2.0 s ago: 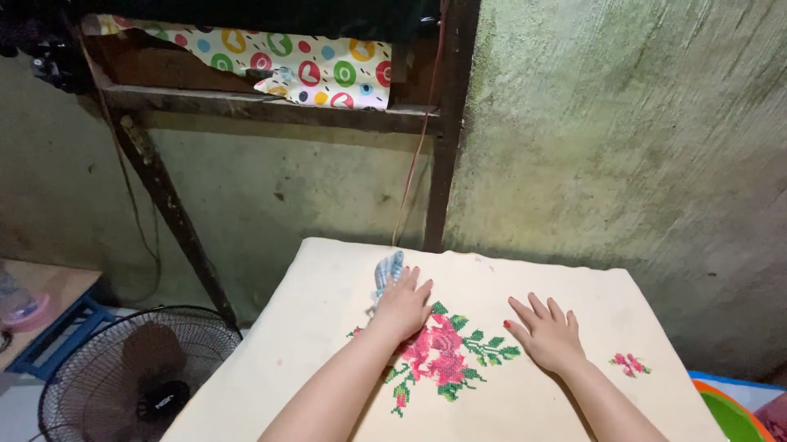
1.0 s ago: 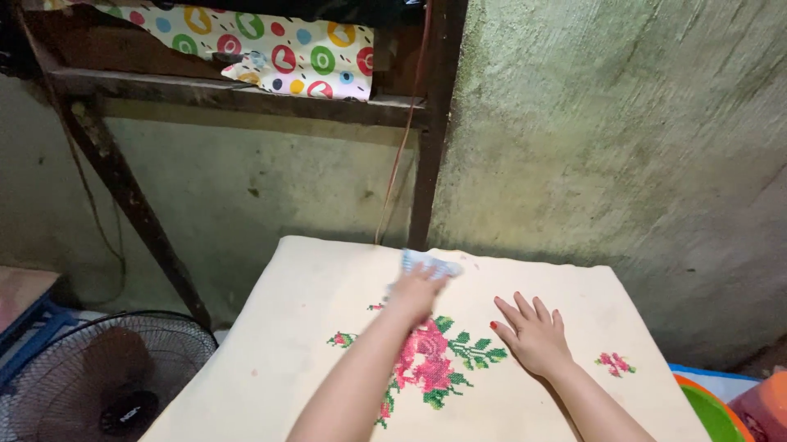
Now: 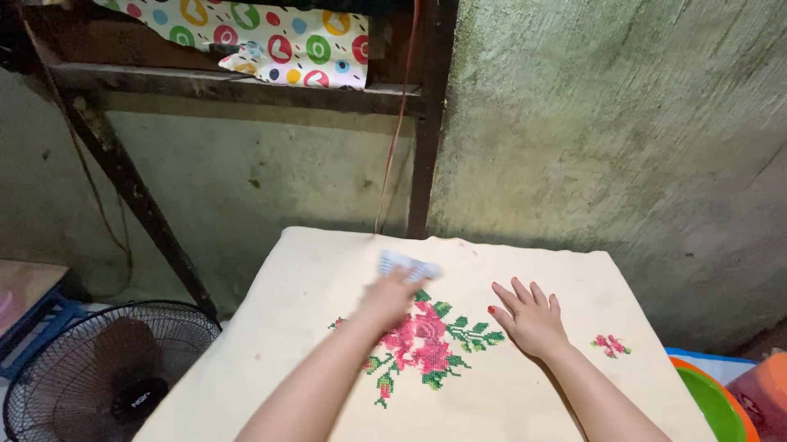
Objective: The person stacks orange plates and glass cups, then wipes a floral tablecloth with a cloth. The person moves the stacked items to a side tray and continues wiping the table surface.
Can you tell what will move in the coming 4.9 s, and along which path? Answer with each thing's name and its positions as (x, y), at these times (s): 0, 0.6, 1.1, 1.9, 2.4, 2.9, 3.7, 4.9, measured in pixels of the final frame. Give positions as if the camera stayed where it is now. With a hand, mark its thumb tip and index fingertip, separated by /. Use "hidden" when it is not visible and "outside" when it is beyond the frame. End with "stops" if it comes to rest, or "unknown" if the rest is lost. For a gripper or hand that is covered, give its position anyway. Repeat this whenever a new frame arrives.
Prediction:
blue and white striped cloth: (405, 268) (381, 255) (316, 270) (367, 290) (387, 262) (294, 285) (323, 302) (235, 304)
left hand: (408, 302)/(428, 282) (392, 285)/(406, 279) (318, 295)/(346, 266) (369, 321)/(391, 291) (405, 297)/(409, 275) (300, 304)/(321, 288) (323, 321)/(349, 305) (238, 330)/(250, 306)

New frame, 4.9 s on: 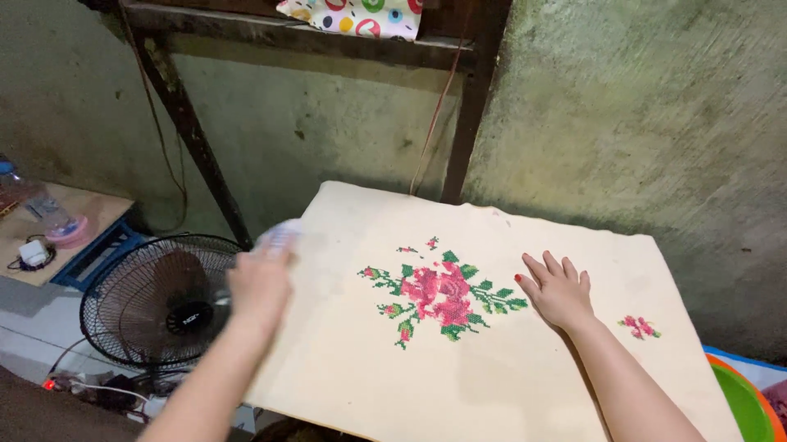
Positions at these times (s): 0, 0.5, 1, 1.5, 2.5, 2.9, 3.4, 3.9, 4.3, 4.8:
blue and white striped cloth: (278, 239) (302, 279) (416, 355) (229, 292) (343, 272) (362, 297) (437, 248) (291, 226) (467, 242) (328, 193)
left hand: (279, 263)/(291, 243) (286, 315)/(328, 281) (418, 404)/(448, 368) (220, 327)/(235, 283) (347, 313)/(369, 280) (352, 334)/(387, 313) (435, 274)/(459, 259) (307, 236)/(309, 223) (458, 270)/(483, 260) (342, 198)/(343, 193)
right hand: (518, 274)/(526, 258) (523, 275)/(527, 257) (522, 275)/(527, 258) (522, 275)/(527, 257) (477, 314)/(466, 283) (472, 315)/(468, 286) (475, 308)/(472, 281) (474, 304)/(475, 277) stops

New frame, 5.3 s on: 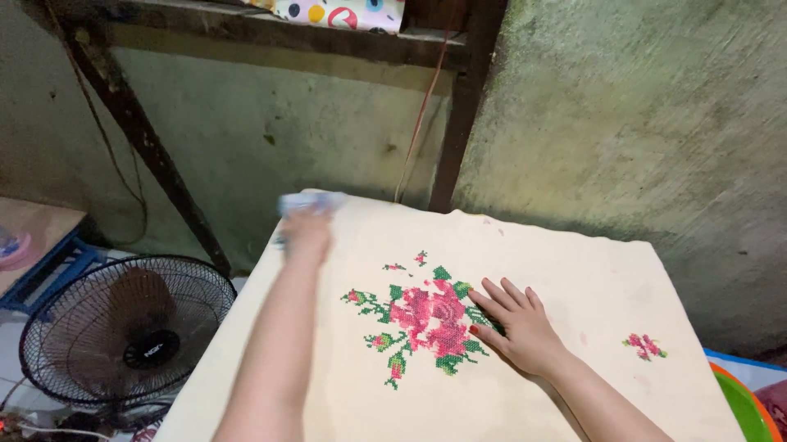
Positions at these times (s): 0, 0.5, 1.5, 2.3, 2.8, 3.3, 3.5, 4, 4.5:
blue and white striped cloth: (309, 206) (399, 254) (326, 248) (290, 267) (378, 345) (335, 335) (367, 392) (299, 332) (202, 354)
left hand: (316, 230)/(329, 206) (390, 279)/(420, 262) (323, 269)/(348, 258) (284, 292)/(314, 278) (357, 385)/(392, 372) (339, 384)/(359, 363) outside/(375, 425) (305, 366)/(315, 340) (189, 407)/(227, 355)

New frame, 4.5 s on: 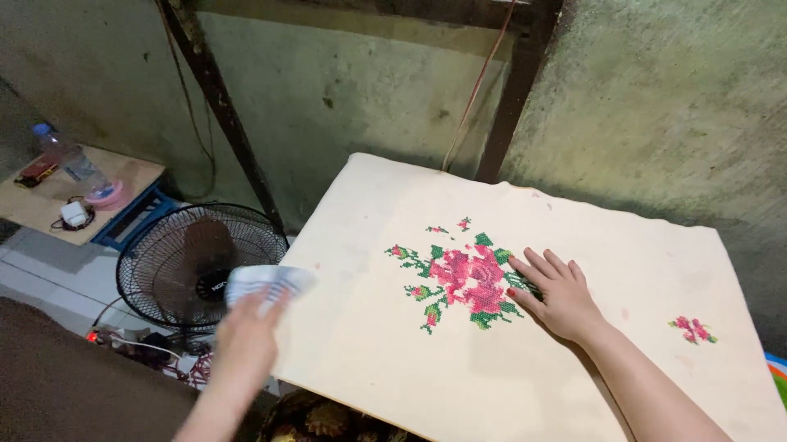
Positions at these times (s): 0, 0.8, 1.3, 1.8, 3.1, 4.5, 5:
blue and white striped cloth: (266, 286) (303, 235) (492, 293) (345, 212) (355, 195) (511, 263) (468, 270)
left hand: (254, 329)/(286, 290) (318, 253)/(328, 242) (488, 332)/(509, 319) (374, 250)/(378, 243) (365, 207)/(366, 209) (476, 274)/(498, 271) (424, 228)/(429, 208)
right hand: (513, 292)/(511, 261) (507, 291)/(509, 263) (518, 298)/(511, 264) (504, 290)/(506, 264) (503, 292)/(505, 264) (517, 292)/(535, 229) (477, 286)/(464, 262)

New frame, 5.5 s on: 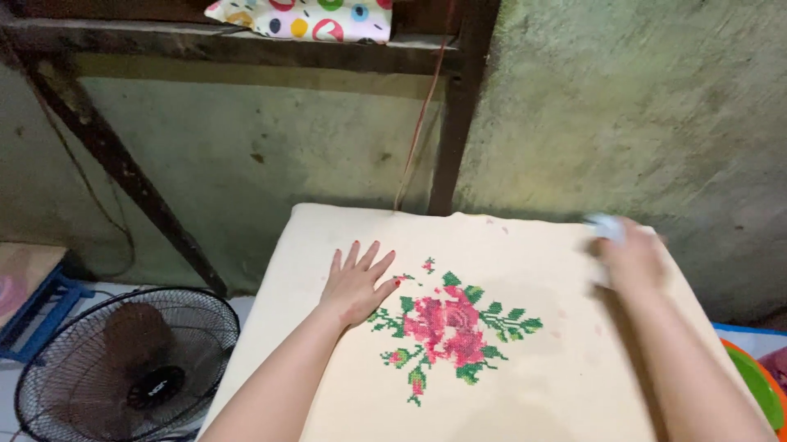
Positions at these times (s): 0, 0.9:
blue and white striped cloth: (607, 231) (585, 236)
right hand: (595, 250)/(602, 235) (595, 228)/(590, 242)

